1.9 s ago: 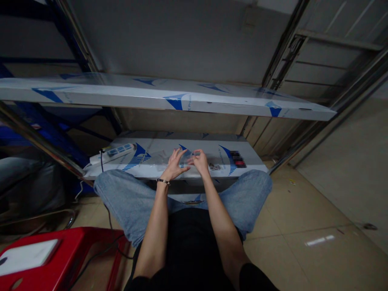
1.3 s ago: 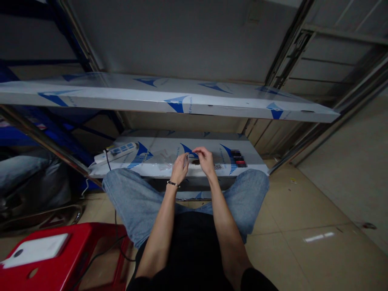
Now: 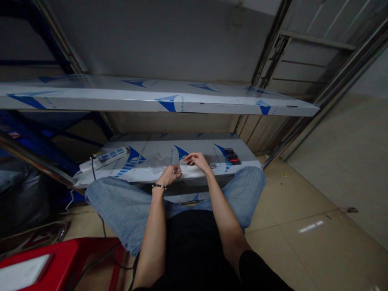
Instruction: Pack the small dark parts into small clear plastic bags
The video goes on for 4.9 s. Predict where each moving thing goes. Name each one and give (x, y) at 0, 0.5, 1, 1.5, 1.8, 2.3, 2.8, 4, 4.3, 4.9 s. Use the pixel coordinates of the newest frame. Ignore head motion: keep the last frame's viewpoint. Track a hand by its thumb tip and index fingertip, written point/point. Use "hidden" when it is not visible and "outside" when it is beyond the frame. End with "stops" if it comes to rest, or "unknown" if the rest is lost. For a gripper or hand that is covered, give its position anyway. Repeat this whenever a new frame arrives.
small dark part: hidden hidden (195, 150) (181, 158) (179, 162) hidden hidden hidden hidden hidden
small dark part: hidden hidden hidden hidden hidden hidden hidden hidden (196, 156) (181, 160)
left hand: (181, 174)/(181, 173) (184, 177)/(183, 175) (185, 170)/(183, 169) (188, 165)/(186, 165) (186, 164)/(187, 162) (182, 160)/(182, 163) (183, 161)/(184, 161) (181, 161)/(181, 162) (182, 161)/(184, 162) (186, 167)/(185, 166)
right hand: (190, 161)/(185, 161) (197, 164)/(198, 164) (196, 151)/(195, 152) (178, 159)/(179, 161) (178, 162)/(178, 163) (202, 161)/(202, 160) unknown

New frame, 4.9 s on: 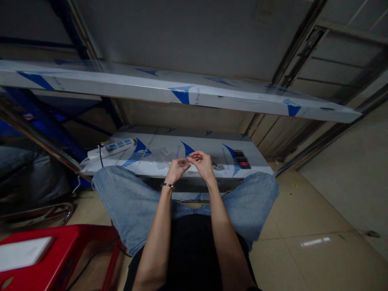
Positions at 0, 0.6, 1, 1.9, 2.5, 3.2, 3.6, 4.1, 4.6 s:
small clear plastic bag: (185, 165) (186, 167) (189, 167) (193, 171) (188, 172) (190, 166) (189, 167) (191, 167) (188, 163)
left hand: (192, 165)/(191, 164) (191, 161)/(190, 160) (188, 159)/(189, 158) (202, 171)/(200, 170) (194, 167)/(193, 167) (197, 168)/(194, 164) (196, 168)/(195, 166) (193, 160)/(190, 158) (193, 158)/(191, 151)
right hand: (187, 158)/(188, 157) (208, 155)/(205, 155) (210, 164)/(209, 164) (208, 163)/(210, 164) (208, 162)/(208, 161) (192, 159)/(191, 158) (185, 162)/(186, 162) (201, 150)/(196, 156) (185, 168)/(187, 166)

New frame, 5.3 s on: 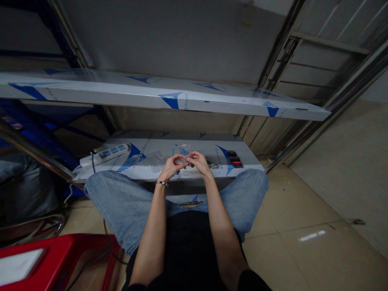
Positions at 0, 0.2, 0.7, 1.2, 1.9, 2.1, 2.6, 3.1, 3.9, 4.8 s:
small clear plastic bag: (183, 158) (184, 158) (182, 161) (180, 168) (183, 172) (183, 173) (182, 170) (179, 168) (177, 168) (180, 171)
small dark part: hidden hidden hidden hidden hidden (195, 156) (182, 161) hidden hidden hidden
left hand: (189, 164)/(186, 160) (190, 163)/(188, 159) (186, 160)/(185, 155) (187, 160)/(185, 162) (192, 165)/(190, 165) (193, 167)/(191, 167) (190, 167)/(189, 164) (178, 154)/(178, 155) (184, 158)/(182, 157) (190, 163)/(188, 165)
right hand: (187, 159)/(190, 157) (187, 159)/(190, 157) (187, 161)/(188, 161) (202, 166)/(201, 164) (199, 161)/(199, 161) (194, 154)/(194, 155) (183, 163)/(182, 162) (185, 161)/(184, 163) (194, 167)/(191, 164) (195, 164)/(193, 163)

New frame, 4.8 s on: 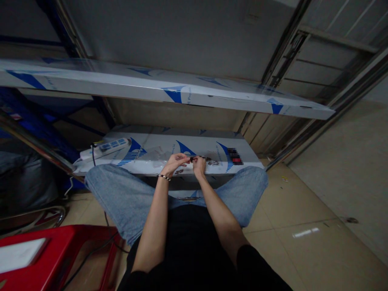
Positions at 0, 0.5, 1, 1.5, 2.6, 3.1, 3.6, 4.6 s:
small clear plastic bag: (181, 166) (182, 164) (182, 163) (191, 155) (185, 159) (185, 160) (188, 159) (180, 165)
small dark part: (195, 161) (184, 153) (185, 154) hidden hidden hidden hidden hidden
left hand: (191, 159)/(188, 160) (189, 161)/(189, 160) (190, 158)/(188, 156) (189, 157)/(190, 157) (188, 148)/(185, 153) (181, 150)/(182, 155) (184, 149)/(185, 154) (179, 150)/(182, 155)
right hand: (195, 160)/(193, 158) (182, 155)/(183, 153) (184, 154)/(184, 154) (192, 150)/(193, 147) (184, 147)/(187, 152) (185, 151)/(187, 154) (189, 148)/(187, 152) (184, 170)/(181, 168)

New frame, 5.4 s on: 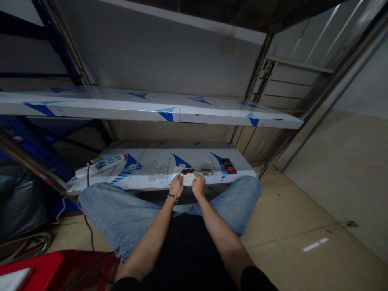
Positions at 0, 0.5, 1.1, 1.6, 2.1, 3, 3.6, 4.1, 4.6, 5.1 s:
small clear plastic bag: hidden hidden hidden hidden hidden hidden (152, 168) (152, 168) (149, 168) (175, 164)
left hand: (179, 185)/(184, 178) (182, 183)/(184, 182) (184, 183)/(185, 176) (183, 182)/(185, 175) (181, 180)/(182, 176) (182, 181)/(183, 174) (183, 181)/(183, 174) (155, 173)/(150, 166) (151, 166)/(152, 166) (177, 158)/(175, 159)
right hand: (196, 179)/(194, 174) (197, 179)/(194, 175) (196, 175)/(196, 170) (194, 175)/(197, 170) (194, 175)/(198, 169) (196, 174)/(198, 169) (193, 175)/(193, 169) (191, 177)/(188, 170) (194, 176)/(195, 164) (185, 152)/(192, 142)

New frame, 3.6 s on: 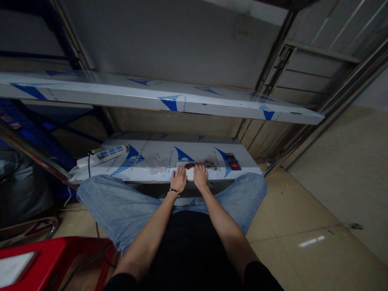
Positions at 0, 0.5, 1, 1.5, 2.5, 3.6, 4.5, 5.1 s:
small clear plastic bag: (155, 160) (155, 160) (150, 160) (177, 158) (183, 161) (183, 170) stops
left hand: (185, 175)/(186, 168) (157, 165)/(152, 157) (153, 158)/(154, 158) (180, 151)/(177, 152) (184, 165)/(188, 164) (181, 180)/(181, 181) (183, 169)/(182, 170) (186, 170)/(185, 168)
right hand: (196, 169)/(196, 163) (193, 171)/(190, 164) (197, 170)/(198, 158) (188, 145)/(197, 135) (182, 156)/(179, 156) (185, 162)/(183, 170) (188, 168)/(189, 167) (191, 162)/(191, 163)

